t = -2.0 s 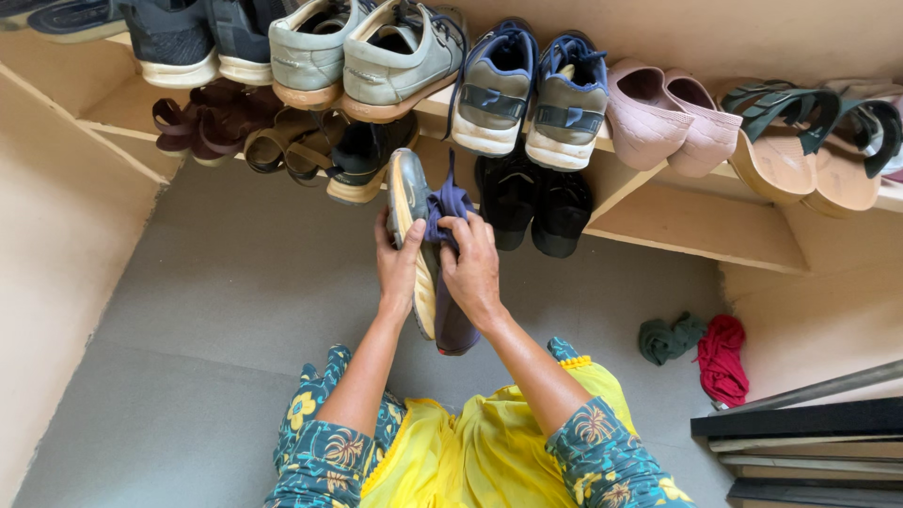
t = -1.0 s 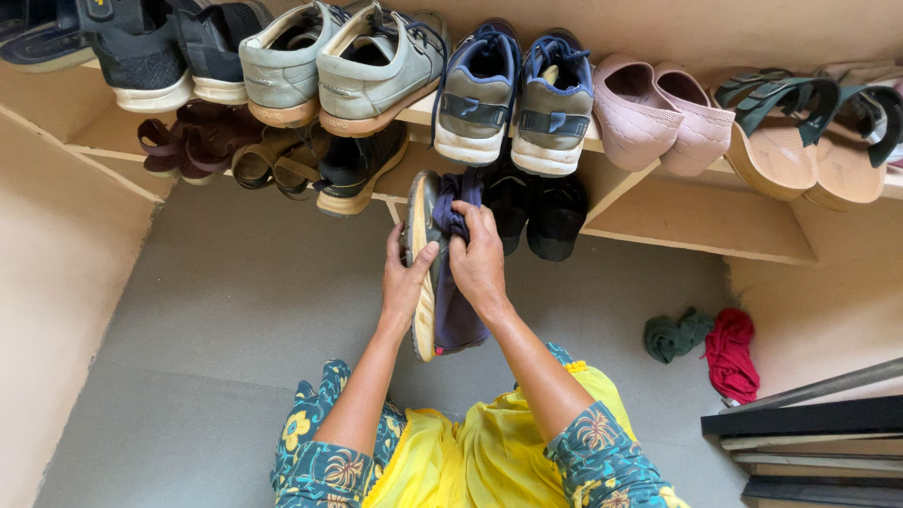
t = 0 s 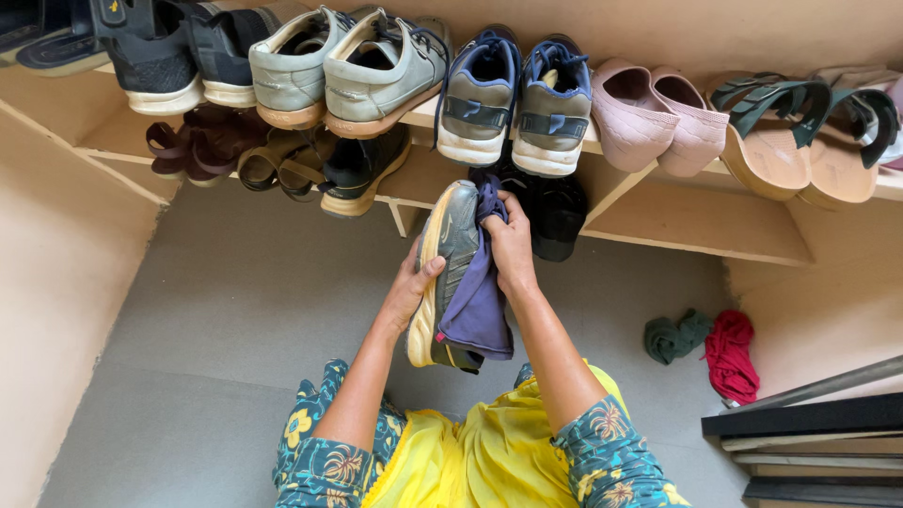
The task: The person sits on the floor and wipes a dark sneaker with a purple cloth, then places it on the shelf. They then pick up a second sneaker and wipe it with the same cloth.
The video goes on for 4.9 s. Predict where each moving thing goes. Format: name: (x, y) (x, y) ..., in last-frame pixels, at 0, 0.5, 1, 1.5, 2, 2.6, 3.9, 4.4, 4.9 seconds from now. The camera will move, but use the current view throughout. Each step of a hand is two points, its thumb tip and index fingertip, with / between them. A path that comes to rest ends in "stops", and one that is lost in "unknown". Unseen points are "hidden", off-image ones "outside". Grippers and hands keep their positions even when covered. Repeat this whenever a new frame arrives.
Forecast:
dark sneaker with tan sole: (450, 274) (434, 257) (402, 292) (436, 300) (429, 298) (407, 290) (461, 323) (469, 318) (436, 293)
purple cloth: (480, 282) (471, 292) (445, 315) (442, 289) (439, 287) (517, 276) (477, 254) (499, 246) (478, 267)
left hand: (442, 260)/(440, 231) (414, 258)/(418, 226) (359, 281)/(393, 256) (405, 307)/(389, 277) (436, 321)/(395, 267) (415, 309)/(378, 264) (457, 337)/(439, 282) (459, 344)/(447, 286) (410, 303)/(400, 272)
right hand: (483, 219)/(481, 196) (462, 238)/(449, 219) (470, 336)/(457, 278) (481, 313)/(483, 282) (463, 319)/(475, 281) (569, 248)/(576, 249) (482, 292)/(479, 266) (507, 270)/(509, 243) (483, 299)/(485, 271)

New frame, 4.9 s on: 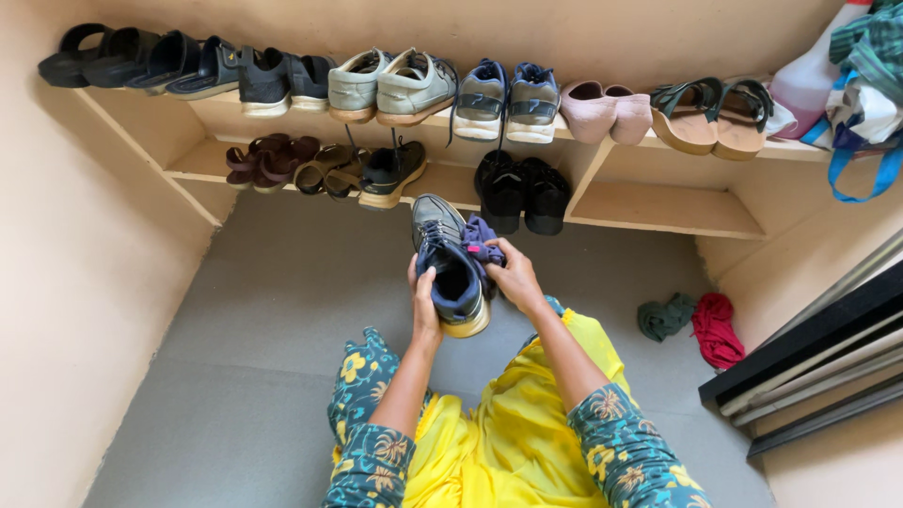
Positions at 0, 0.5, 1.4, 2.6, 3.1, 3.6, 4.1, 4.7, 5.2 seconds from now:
dark sneaker with tan sole: (449, 265) (455, 269) (481, 278) (481, 315) (475, 287) (480, 293) (475, 288) (473, 296) (476, 317)
purple cloth: (481, 243) (527, 253) (526, 280) (507, 306) (502, 314) (508, 316) (501, 316) (512, 257) (493, 271)
left hand: (429, 270)/(420, 253) (427, 274)/(439, 266) (479, 299)/(441, 255) (502, 313)/(508, 314) (485, 309)/(479, 304) (479, 306)/(491, 308) (479, 300)/(483, 301) (486, 302)/(497, 298) (476, 299)/(496, 296)
right hand: (486, 267)/(487, 246) (527, 261)/(532, 241) (519, 303)/(528, 285) (505, 336)/(503, 319) (496, 340)/(501, 325) (506, 345)/(505, 330) (501, 343)/(503, 330) (503, 292)/(511, 275) (492, 290)/(495, 277)

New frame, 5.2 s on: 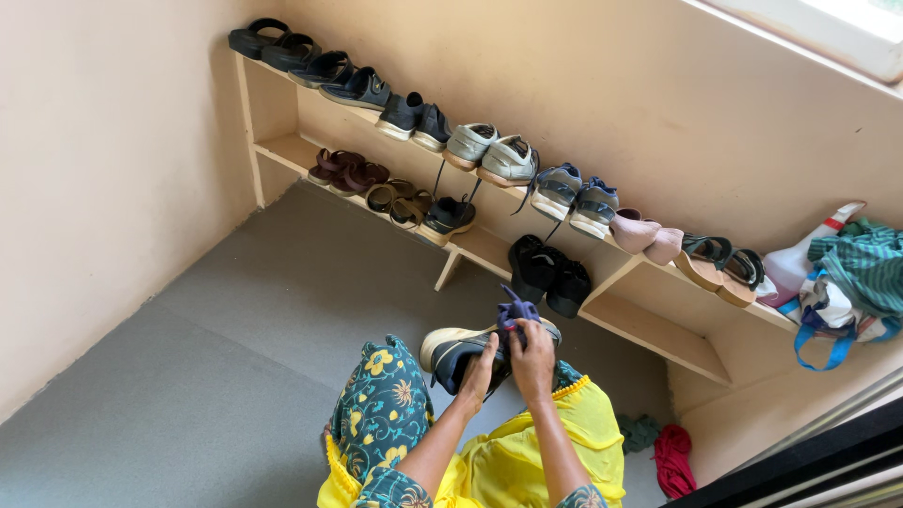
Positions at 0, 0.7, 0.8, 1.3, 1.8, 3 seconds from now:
dark sneaker with tan sole: (483, 354) (476, 347) (475, 348) (489, 340) (476, 333) (466, 328)
purple cloth: (516, 315) (499, 330) (505, 329) (516, 327) (526, 313) (520, 307)
left hand: (492, 336)/(501, 342) (464, 324)/(493, 331) (467, 323)/(496, 332) (482, 318)/(504, 320) (486, 309)/(499, 308) (483, 311)/(496, 313)
right hand: (512, 331)/(517, 321) (493, 359)/(497, 343) (501, 356)/(507, 341) (509, 360)/(511, 344) (519, 337)/(522, 320) (514, 323)/(521, 307)

